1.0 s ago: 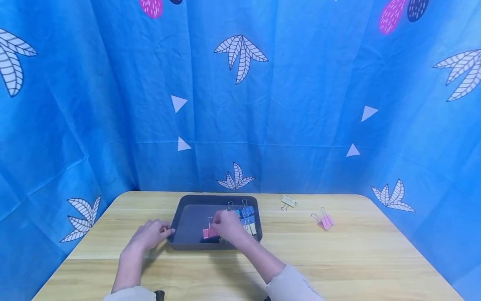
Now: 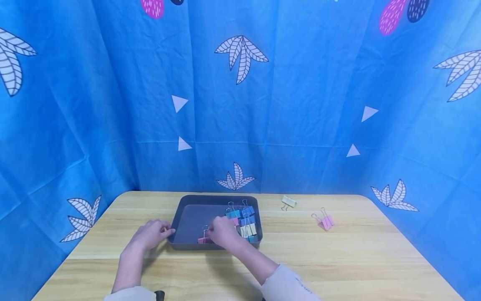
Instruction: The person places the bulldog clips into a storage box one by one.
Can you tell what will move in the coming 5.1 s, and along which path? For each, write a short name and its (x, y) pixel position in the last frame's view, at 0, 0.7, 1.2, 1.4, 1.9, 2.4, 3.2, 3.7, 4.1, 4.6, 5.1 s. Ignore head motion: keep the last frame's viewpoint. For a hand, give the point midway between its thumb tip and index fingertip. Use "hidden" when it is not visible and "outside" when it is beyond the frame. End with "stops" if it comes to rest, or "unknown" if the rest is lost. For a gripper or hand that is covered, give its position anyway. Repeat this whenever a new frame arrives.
right hand: (208, 236) (217, 220) (246, 206) (251, 203) (284, 190) (320, 191) (325, 214) (324, 222) stops

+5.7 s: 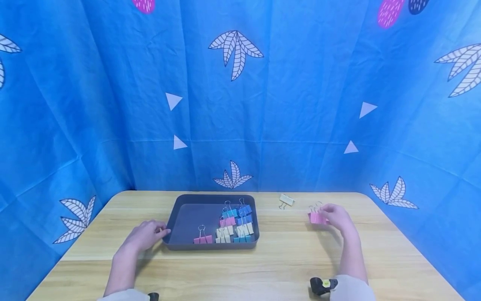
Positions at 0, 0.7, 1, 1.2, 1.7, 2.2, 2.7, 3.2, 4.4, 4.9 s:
pink bulldog clip: (318, 218) (307, 211) (303, 209) (300, 206) (293, 204) (275, 206) (253, 209) (228, 212) (208, 224) (209, 227)
right hand: (318, 213) (308, 206) (304, 203) (301, 201) (295, 198) (276, 199) (252, 201) (226, 204) (204, 216) (205, 220)

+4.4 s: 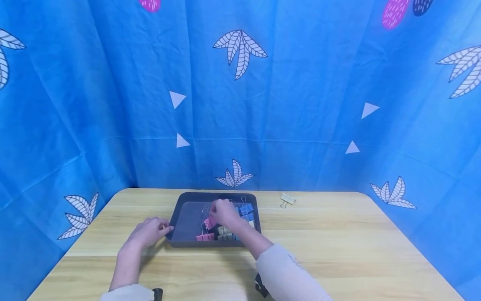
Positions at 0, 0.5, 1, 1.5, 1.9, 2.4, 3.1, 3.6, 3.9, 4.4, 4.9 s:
pale yellow bulldog clip: (288, 199) (288, 199) (288, 199) (288, 199) (288, 199) (288, 199) (289, 200) (286, 208) (287, 207) (288, 211) (288, 212)
right hand: (207, 214) (208, 218) (210, 215) (230, 204) (261, 193) (290, 197) (287, 201) (288, 204) (283, 202) (286, 205) (286, 207)

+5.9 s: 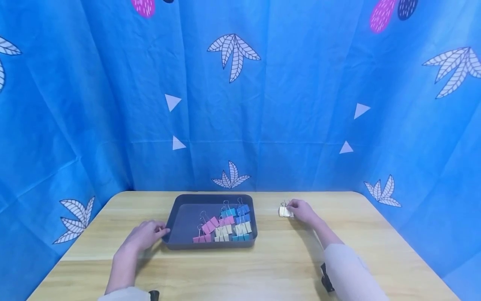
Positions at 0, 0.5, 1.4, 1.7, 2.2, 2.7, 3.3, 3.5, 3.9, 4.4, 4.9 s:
pale yellow bulldog clip: (285, 212) (286, 211) (283, 212) (282, 211) (277, 207) (271, 203) (259, 201) (255, 201) (244, 201) (229, 200) (218, 203)
right hand: (285, 209) (285, 208) (281, 208) (281, 206) (276, 202) (271, 199) (259, 196) (254, 196) (242, 195) (227, 194) (216, 197)

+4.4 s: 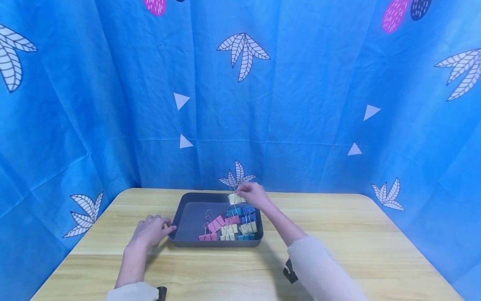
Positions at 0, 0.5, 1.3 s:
pale yellow bulldog clip: (236, 199) (225, 201) (216, 209)
right hand: (233, 193) (222, 196) (213, 204)

